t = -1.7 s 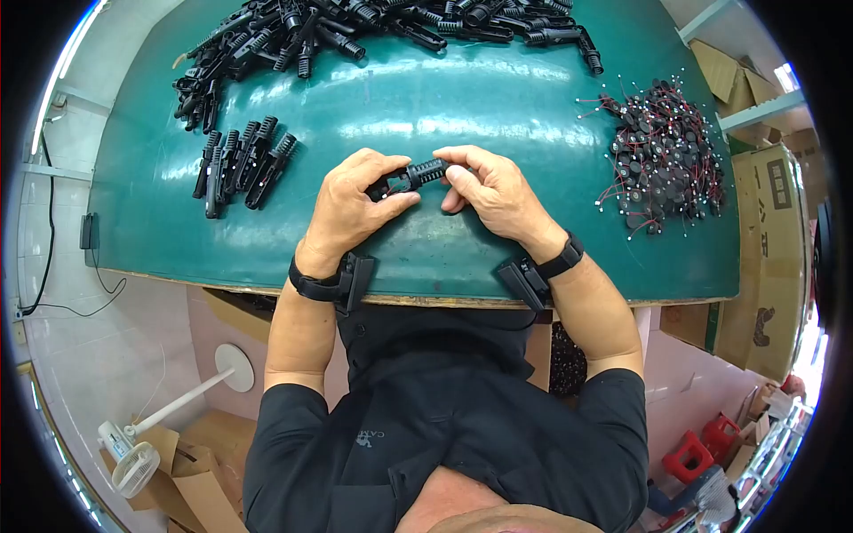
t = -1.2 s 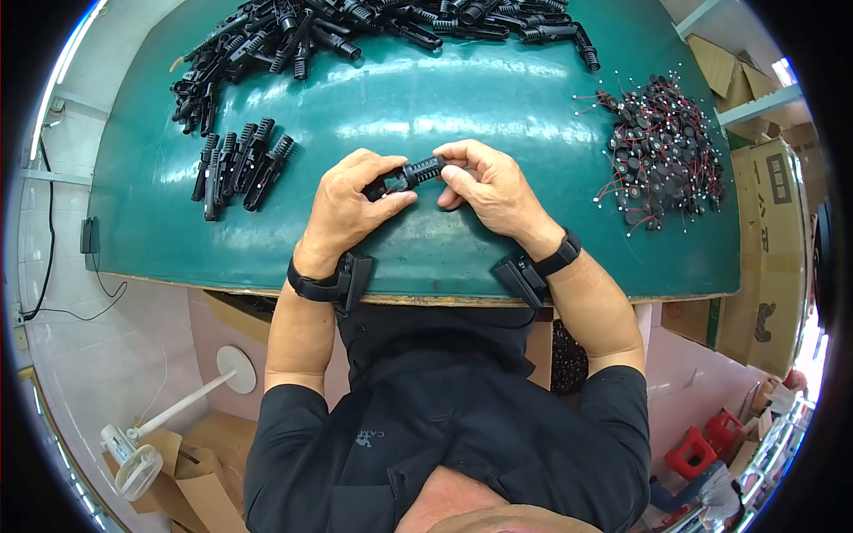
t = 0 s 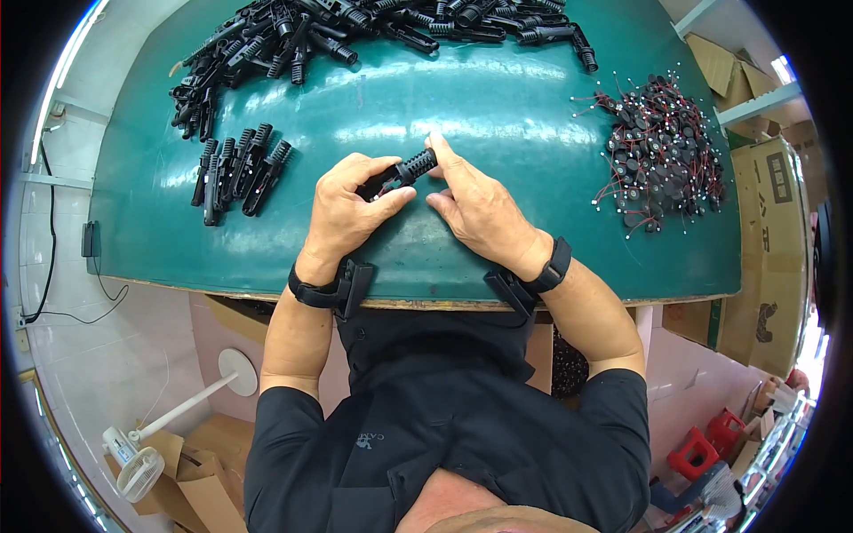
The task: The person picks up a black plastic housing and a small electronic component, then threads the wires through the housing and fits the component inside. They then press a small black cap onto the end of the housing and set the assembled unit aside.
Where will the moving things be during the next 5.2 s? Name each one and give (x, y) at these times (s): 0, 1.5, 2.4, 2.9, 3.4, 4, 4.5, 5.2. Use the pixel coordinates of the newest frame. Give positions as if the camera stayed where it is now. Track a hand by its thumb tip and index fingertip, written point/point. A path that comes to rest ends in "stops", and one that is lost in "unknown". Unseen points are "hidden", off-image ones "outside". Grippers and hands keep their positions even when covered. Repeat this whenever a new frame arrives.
black ribbed plastic housing: (397, 175) (415, 185) (370, 185) (320, 187) (280, 191) stops
black ribbed plastic housing: hidden hidden hidden hidden hidden (237, 75) (294, 49) (332, 96)
left hand: (409, 194)/(398, 163) (424, 207)/(421, 174) (377, 202)/(365, 170) (280, 177)/(263, 152) (377, 167)/(365, 132) (350, 149)/(333, 132) (355, 150)/(339, 132) (357, 151)/(342, 132)
right hand: (435, 200)/(435, 131) (413, 222)/(429, 118) (413, 208)/(423, 135) (418, 211)/(410, 153) (419, 203)/(407, 163) (285, 75)/(260, 67) (342, 94)/(340, 92) (402, 64)/(402, 43)

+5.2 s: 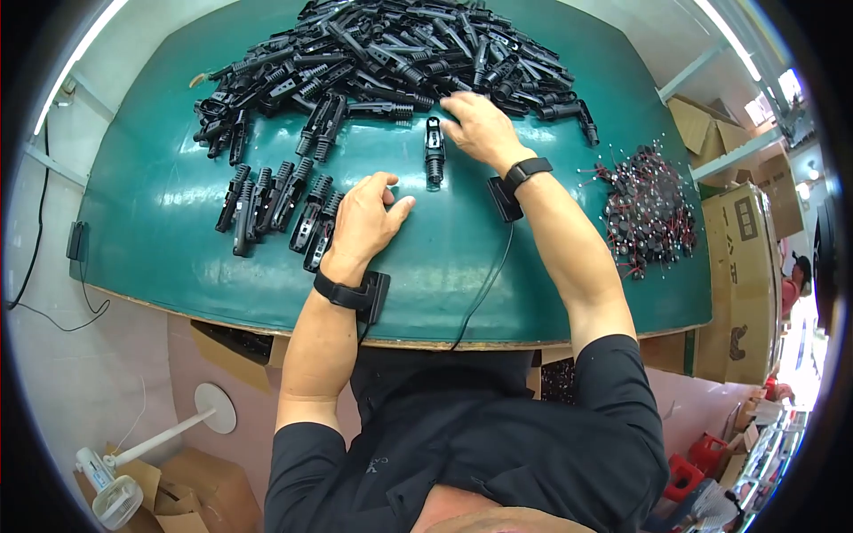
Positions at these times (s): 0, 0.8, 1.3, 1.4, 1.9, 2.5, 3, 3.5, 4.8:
black ribbed plastic housing: (435, 149) (435, 149) (435, 149) (435, 149) (543, 252) (500, 231) (494, 232) (500, 233) (478, 210)
black ribbed plastic housing: hidden hidden (505, 169) (536, 189) stops
black ribbed plastic housing: hidden (395, 133) (449, 148) stops
black ribbed plastic housing: hidden (408, 144) (464, 166) stops
round black component with red wires: hidden hidden hidden hidden hidden hidden (616, 198) (591, 187) (576, 222)
left hand: (408, 204)/(394, 184) (408, 206)/(396, 186) (413, 208)/(400, 188) (415, 209)/(401, 188) (487, 270)/(476, 247) (498, 223)/(485, 210) (490, 222)/(479, 207) (492, 223)/(485, 207) (475, 226)/(477, 193)
right hand: (449, 128)/(449, 109) (413, 138)/(403, 131) (505, 182)/(507, 147) (518, 203)/(522, 173) (530, 248)/(532, 232) (604, 219)/(615, 210) (611, 202)/(617, 188) (589, 188)/(586, 180) (558, 228)/(576, 206)

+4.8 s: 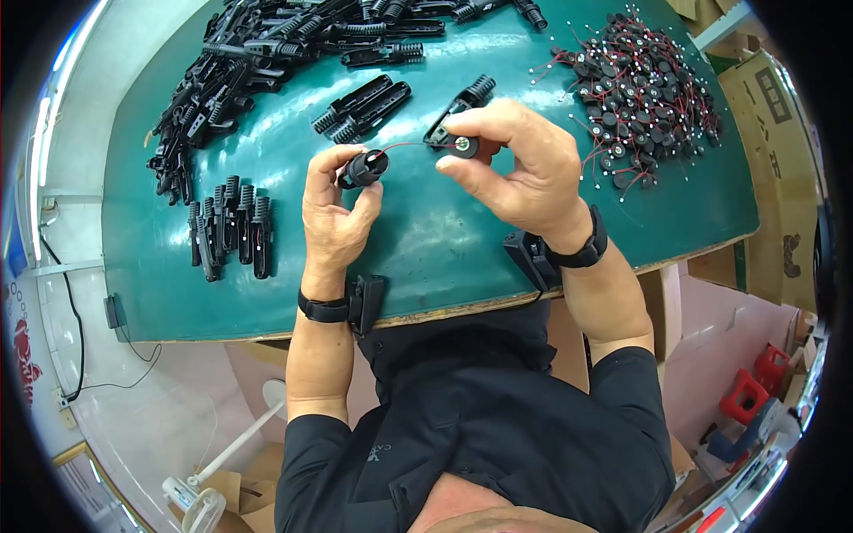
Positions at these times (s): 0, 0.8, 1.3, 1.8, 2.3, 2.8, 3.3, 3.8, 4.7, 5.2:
black ribbed plastic housing: (360, 171) (370, 174) (372, 174) (378, 167) (381, 168) (374, 173) (374, 177) (374, 179) (372, 171) (379, 175)
round black component with red wires: (464, 145) (441, 171) (437, 173) (433, 155) (433, 151) (424, 146) (424, 148) (422, 148) hidden hidden
left hand: (376, 186)/(357, 150) (382, 190)/(361, 153) (382, 190)/(362, 153) (381, 188)/(368, 148) (382, 188)/(373, 150) (383, 190)/(369, 159) stops
right hand: (440, 163)/(449, 123) (427, 188)/(428, 155) (426, 188)/(428, 156) (425, 173)/(423, 140) (424, 170)/(418, 139) (422, 156)/(417, 144) (421, 158)/(412, 143) (419, 157)/(408, 138) (406, 184)/(397, 109) (389, 200)/(397, 98)

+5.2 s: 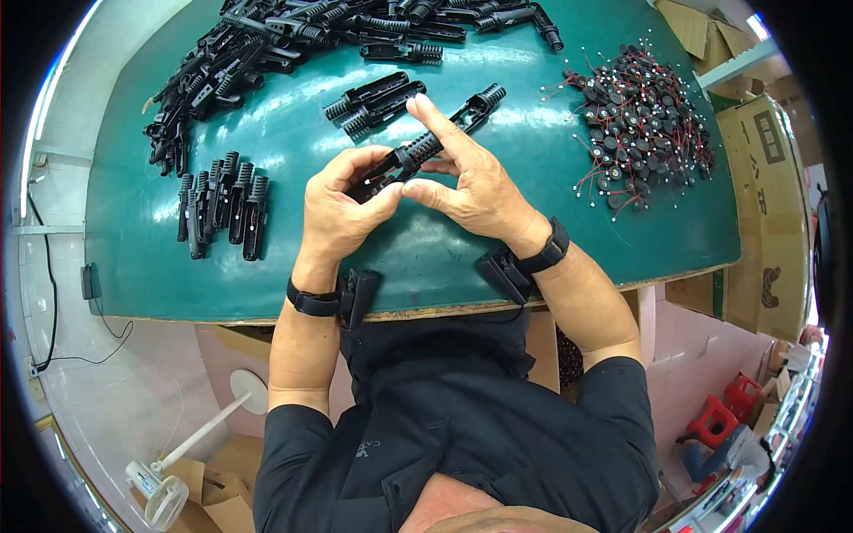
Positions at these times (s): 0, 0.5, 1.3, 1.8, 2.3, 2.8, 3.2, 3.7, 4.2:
black ribbed plastic housing: (397, 165) (395, 164) (403, 168) (403, 171) (406, 170) (391, 168) (264, 185) (270, 189) (270, 189)
black ribbed plastic housing: (473, 112) (473, 112) (473, 112) (473, 112) (473, 112) (473, 112) (473, 112) (465, 125) (435, 193)
left hand: (400, 187)/(386, 153) (394, 187)/(384, 155) (396, 191)/(393, 162) (396, 188)/(394, 164) (400, 189)/(399, 164) (398, 182)/(386, 157) (279, 191)/(257, 180) (329, 200)/(306, 170) (430, 214)/(431, 166)
right hand: (401, 192)/(421, 94) (398, 202)/(415, 99) (395, 211)/(423, 92) (393, 210)/(418, 100) (400, 209)/(420, 93) (411, 192)/(424, 98) (420, 163)/(423, 112) (480, 126)/(470, 96) (447, 210)/(436, 174)

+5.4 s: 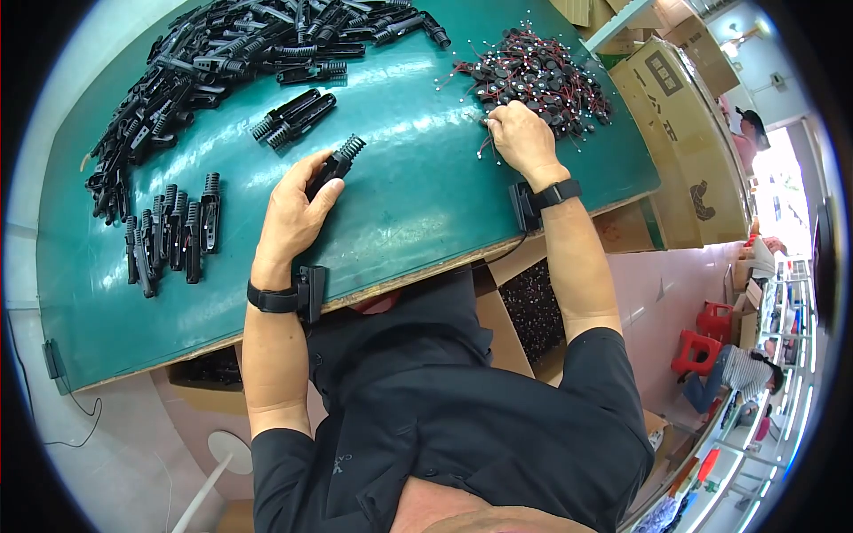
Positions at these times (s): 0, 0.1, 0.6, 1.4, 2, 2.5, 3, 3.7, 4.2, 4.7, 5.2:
black ribbed plastic housing: (333, 168) (333, 168) (332, 167) (313, 161) (318, 167) (329, 174) (332, 177) (330, 177) (328, 177) stops
round black component with red wires: (489, 124) (482, 128) (472, 127) (399, 85) (395, 109) (391, 125) (383, 131) stops
left hand: (340, 184)/(330, 155) (339, 184)/(330, 156) (340, 183)/(329, 156) (323, 178)/(312, 146) (324, 187)/(316, 154) (333, 191)/(325, 157) (333, 195)/(327, 159) (332, 194)/(324, 160) stops
right hand: (491, 122)/(494, 122) (488, 122)/(489, 120) (467, 129)/(473, 123) (404, 83)/(389, 71) (400, 120)/(384, 96) (395, 136)/(385, 115) (386, 141)/(378, 123) (387, 141)/(384, 121) stops

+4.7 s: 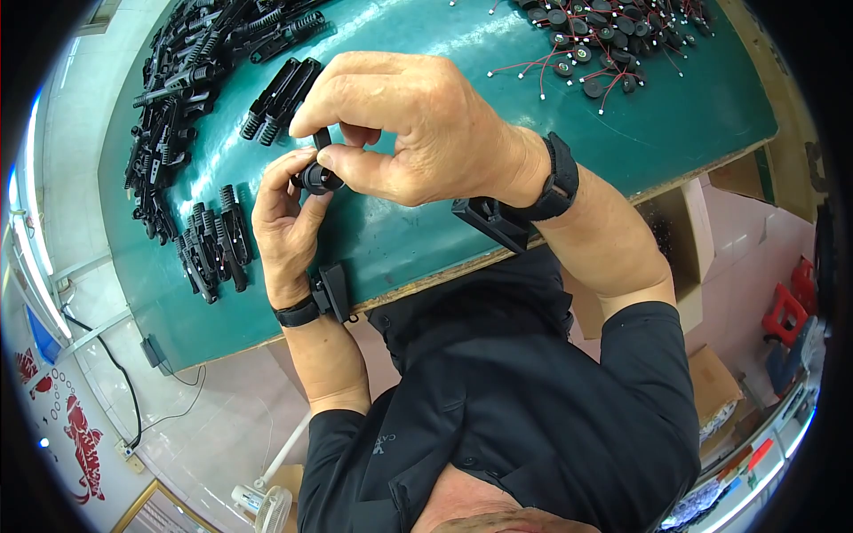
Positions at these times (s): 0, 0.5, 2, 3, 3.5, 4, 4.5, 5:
black ribbed plastic housing: (316, 177) (312, 176) (298, 175) (284, 174) (287, 176) (293, 175) stops
round black component with red wires: (323, 139) (320, 147) (322, 145) (315, 161) (314, 148) (314, 148) (321, 128) (324, 130)
left hand: (328, 196)/(305, 159) (328, 196)/(302, 159) (310, 184)/(278, 160) (303, 181)/(264, 163) (307, 183)/(264, 165) (313, 184)/(273, 162) (315, 190)/(281, 159) (307, 200)/(280, 170)
right hand: (333, 146)/(305, 132) (330, 149)/(303, 138) (333, 144)/(310, 134) (326, 169)/(301, 151) (326, 162)/(301, 148) (327, 159)/(300, 147) (337, 134)/(304, 123) (332, 142)/(308, 124)

